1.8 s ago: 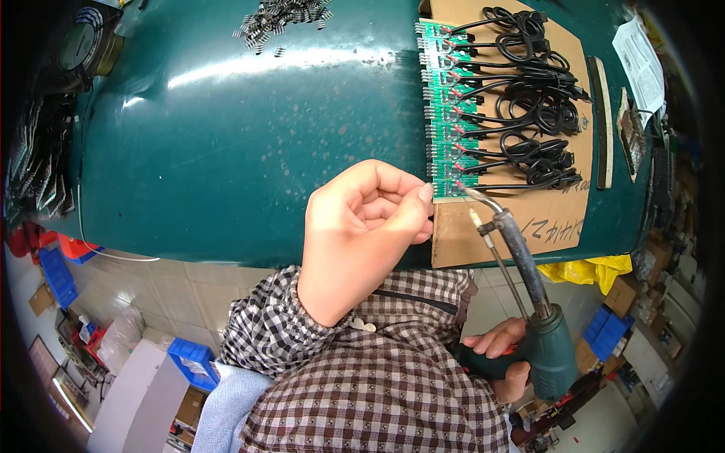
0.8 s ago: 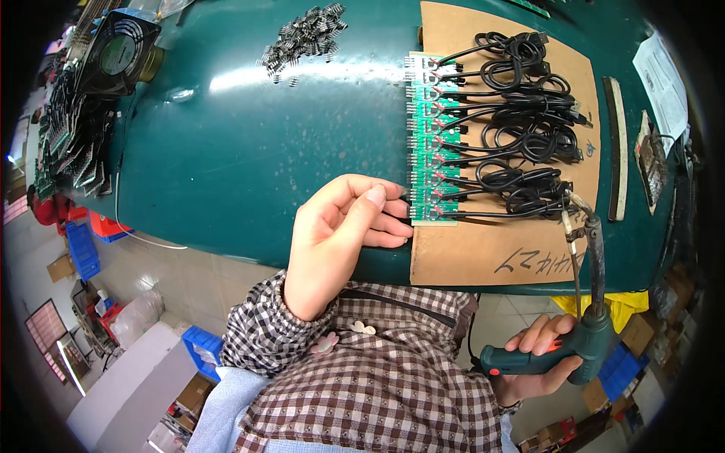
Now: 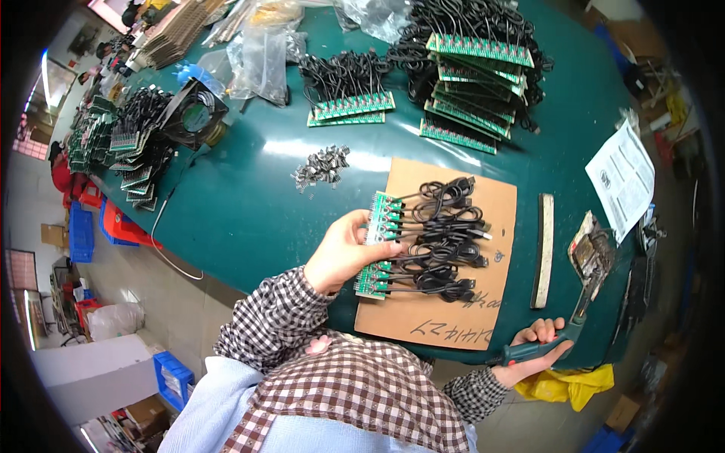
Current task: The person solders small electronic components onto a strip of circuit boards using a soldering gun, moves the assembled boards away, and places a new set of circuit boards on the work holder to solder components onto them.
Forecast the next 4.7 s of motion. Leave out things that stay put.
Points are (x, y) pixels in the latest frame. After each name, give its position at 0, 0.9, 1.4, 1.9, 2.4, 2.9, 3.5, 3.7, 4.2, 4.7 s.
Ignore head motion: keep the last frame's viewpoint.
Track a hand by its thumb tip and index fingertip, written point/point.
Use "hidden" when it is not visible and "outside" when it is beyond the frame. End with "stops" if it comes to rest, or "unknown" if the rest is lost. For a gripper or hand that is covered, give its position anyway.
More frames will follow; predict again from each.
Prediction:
green soldering gun: (570, 333) hidden hidden (569, 328) (567, 330) (566, 333) (567, 332) (569, 333) (561, 333) (519, 305)
green circuit board strip with black cables: (379, 245) (118, 117) (125, 137) stops
green circuit board strip with black cables: (353, 105) (353, 105) (353, 105) (358, 104) (336, 27) outside (372, 254) (373, 254) (377, 254) (376, 245)
left hand: (396, 248)/(393, 223) (108, 118)/(111, 111) (109, 140)/(111, 142) (362, 117)/(365, 91) (328, 38)/(333, 27) (260, 5)/outside (350, 259)/(376, 263) (365, 248)/(366, 225) (379, 253)/(378, 230) (337, 188)/(331, 183)
right hand: (570, 341)/(560, 324) (574, 314)/(570, 307) (572, 337)/(568, 324) (569, 336)/(559, 318) (566, 335)/(556, 319) (568, 336)/(558, 321) (570, 336)/(560, 317) (571, 338)/(561, 318) (558, 351)/(541, 321) (511, 330)/(494, 297)

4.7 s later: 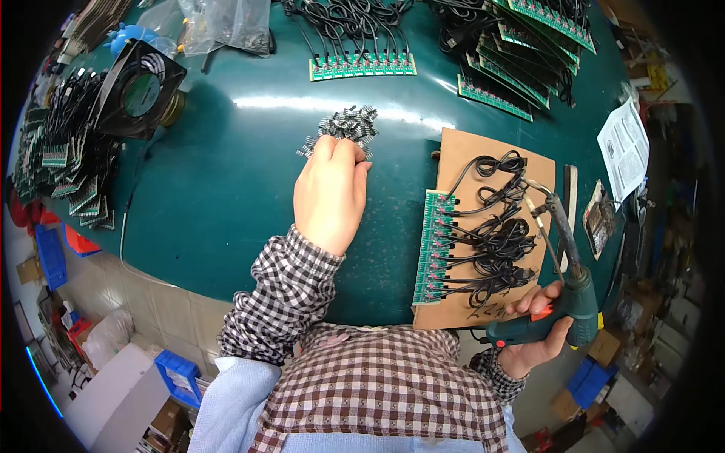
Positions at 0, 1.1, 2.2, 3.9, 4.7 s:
green soldering gun: (578, 297) (537, 253) (532, 307) (514, 314) (511, 315)
small black pin connector: hidden (465, 267) (426, 205) (428, 203) hidden
left hand: (363, 165)/(355, 159) (445, 281)/(456, 257) (423, 204)/(422, 208) (424, 201)/(422, 206) unknown
right hand: (574, 321)/(551, 285) (473, 274)/(504, 236) (515, 329)/(504, 292) (489, 333)/(492, 294) (485, 332)/(482, 304)

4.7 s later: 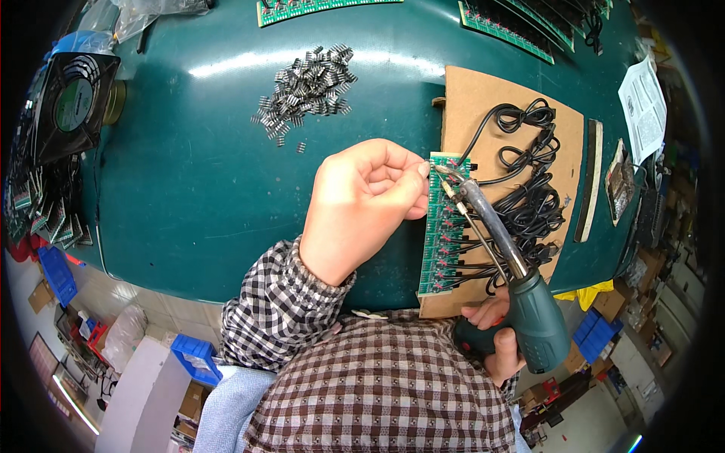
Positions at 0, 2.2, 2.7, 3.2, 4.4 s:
green soldering gun: (534, 308) (533, 311) (536, 312) (533, 311) (565, 317)
right hand: (503, 332)/(499, 288) (509, 337)/(489, 310) (505, 338)/(504, 289) (506, 336)/(500, 295) (525, 345)/(530, 279)

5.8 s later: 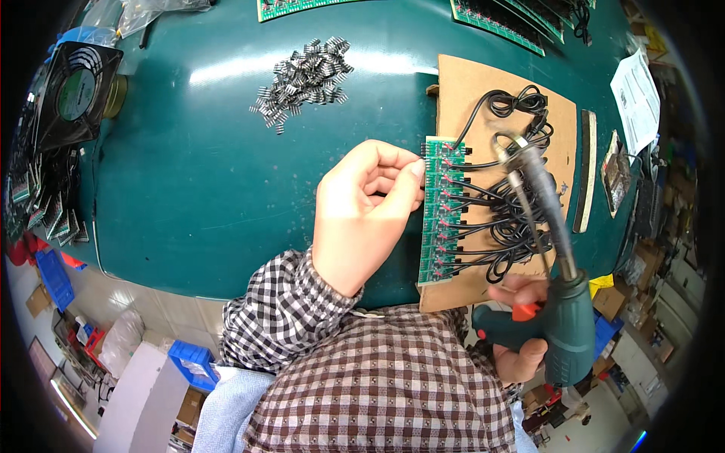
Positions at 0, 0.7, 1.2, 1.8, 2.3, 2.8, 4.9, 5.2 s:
green soldering gun: (569, 313) (538, 305) (538, 305) (534, 303) (534, 306) (541, 315) (542, 307) (540, 305)
right hand: (537, 353)/(544, 272) (513, 341)/(509, 287) (510, 341)/(506, 289) (507, 334)/(498, 293) (506, 336)/(495, 301) (516, 346)/(511, 289) (521, 339)/(507, 292) (520, 339)/(509, 288)

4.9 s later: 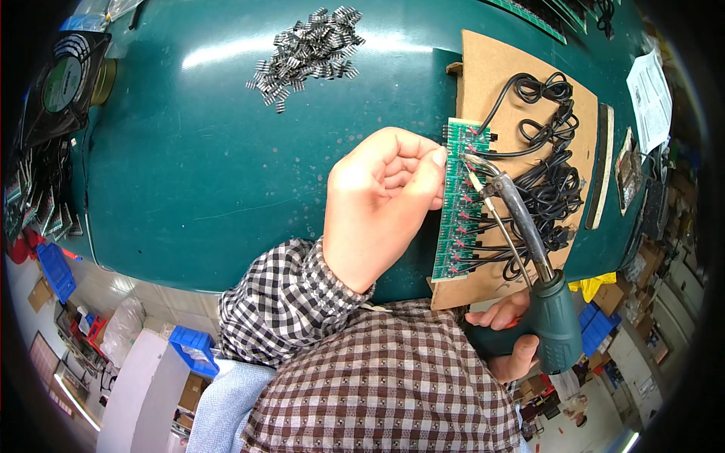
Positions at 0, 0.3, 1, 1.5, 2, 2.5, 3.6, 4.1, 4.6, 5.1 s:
green soldering gun: (554, 309) (552, 308) (556, 309) (623, 329) (633, 311) (612, 291) (594, 275) (558, 261) (573, 283) (565, 311)
small black pin connector: hidden hidden hidden hidden hidden hidden hidden (489, 272) (505, 282) (500, 304)
left hand: (438, 156)/(441, 155) (438, 157)/(442, 156) (439, 152)/(439, 156) (397, 157)/(395, 151) (309, 111)/(280, 85) (250, 82)/(231, 89) (312, 152)/(323, 128) (464, 274)/(488, 258) (483, 297)/(496, 251) (481, 306)/(488, 290)
right hand: (532, 343)/(518, 291) (530, 343)/(520, 286) (531, 343)/(516, 287) (618, 339)/(614, 303) (632, 307)/(630, 283) (603, 304)/(601, 273) (564, 292)/(573, 256) (506, 278)/(519, 245) (511, 296)/(528, 273) (507, 310)/(524, 298)

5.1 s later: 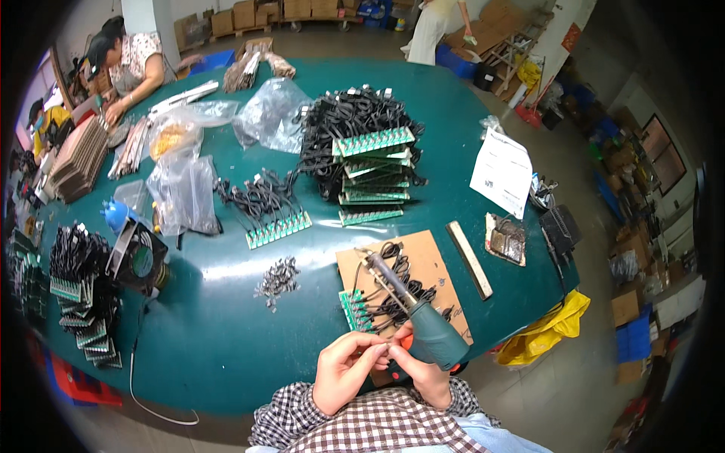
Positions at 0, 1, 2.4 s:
green soldering gun: (432, 330) (450, 331) (447, 345)
small black pin connector: (389, 343) (343, 312) (348, 309)
left hand: (379, 347)/(381, 341) (339, 316)/(341, 317) (345, 312)/(346, 314)
right hand: (394, 344)/(397, 334) (423, 350)/(426, 329) (432, 362)/(427, 348)

